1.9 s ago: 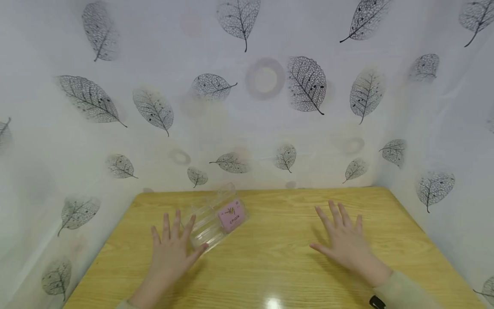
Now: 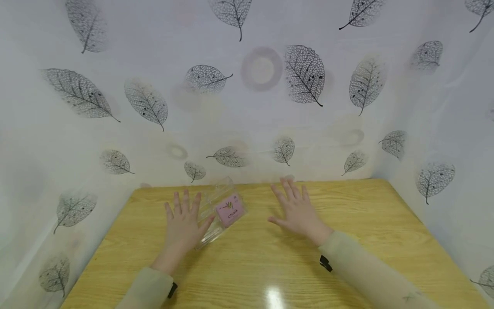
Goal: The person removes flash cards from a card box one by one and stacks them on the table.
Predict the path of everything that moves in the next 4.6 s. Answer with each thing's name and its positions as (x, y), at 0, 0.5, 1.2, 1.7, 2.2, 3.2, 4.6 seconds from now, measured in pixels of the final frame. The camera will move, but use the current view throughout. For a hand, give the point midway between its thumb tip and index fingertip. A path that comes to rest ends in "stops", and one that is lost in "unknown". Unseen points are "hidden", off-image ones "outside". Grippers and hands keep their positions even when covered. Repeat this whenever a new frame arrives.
clear plastic card box: (215, 213) (215, 213) (218, 212) (227, 214) (234, 216) (250, 216) (264, 223)
pink chalk flash card: (230, 210) (230, 210) (234, 212) (243, 216) (251, 219) (267, 224) (280, 233)
left hand: (206, 205) (209, 203) (213, 204) (223, 207) (232, 210) (248, 213) (261, 218)

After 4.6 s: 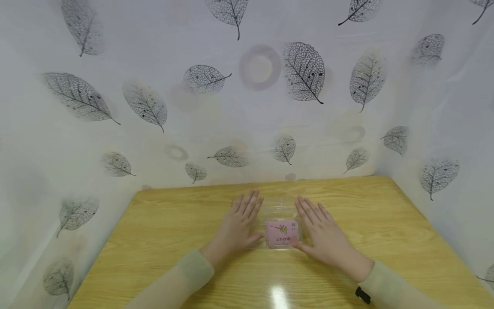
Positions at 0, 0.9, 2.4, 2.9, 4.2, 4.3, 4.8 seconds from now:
right hand: (294, 225) (305, 212) (298, 223) (296, 225) (297, 219) (298, 219) (300, 214)

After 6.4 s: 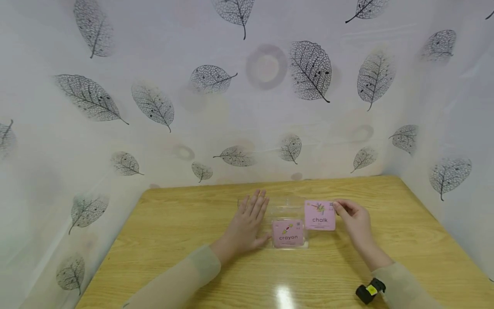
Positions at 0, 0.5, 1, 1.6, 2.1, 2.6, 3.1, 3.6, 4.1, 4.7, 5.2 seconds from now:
pink chalk flash card: (320, 215) (326, 218) (331, 221) (336, 226) (335, 227) (330, 234) stops
right hand: (334, 203) (342, 206) (347, 208) (350, 213) (349, 214) (351, 213) (350, 212) (345, 212) (338, 211) (329, 211) (322, 213)

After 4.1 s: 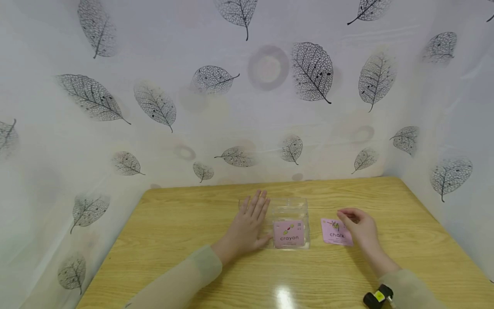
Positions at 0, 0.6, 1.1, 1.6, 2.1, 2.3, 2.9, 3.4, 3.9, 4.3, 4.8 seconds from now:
right hand: (339, 212) (330, 211) (323, 213) (318, 214) (313, 217) (310, 219) (305, 221) (305, 223) stops

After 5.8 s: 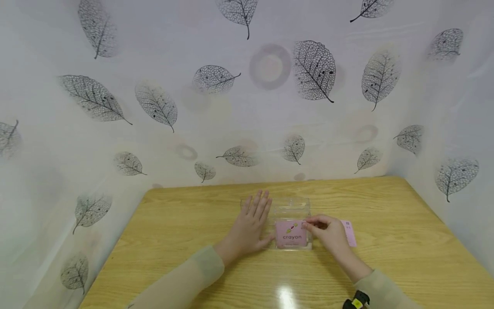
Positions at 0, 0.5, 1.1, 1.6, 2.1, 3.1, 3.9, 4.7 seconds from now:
pink crayon flash card: (292, 233) (292, 231) (294, 227) (296, 224) (299, 221) (308, 218) (317, 219) (327, 221)
right hand: (304, 224) (305, 222) (307, 216) (308, 213) (311, 210) (320, 206) (330, 206) (340, 209)

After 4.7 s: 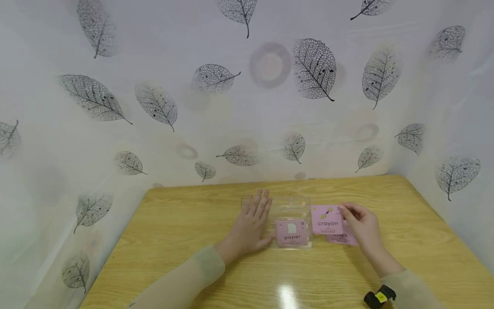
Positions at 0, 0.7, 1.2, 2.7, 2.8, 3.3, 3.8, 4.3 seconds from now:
pink crayon flash card: (327, 220) (336, 222) (339, 224) (341, 229) stops
right hand: (340, 208) (350, 210) (354, 212) (355, 215) (355, 215) (356, 214) (355, 213) (348, 213)

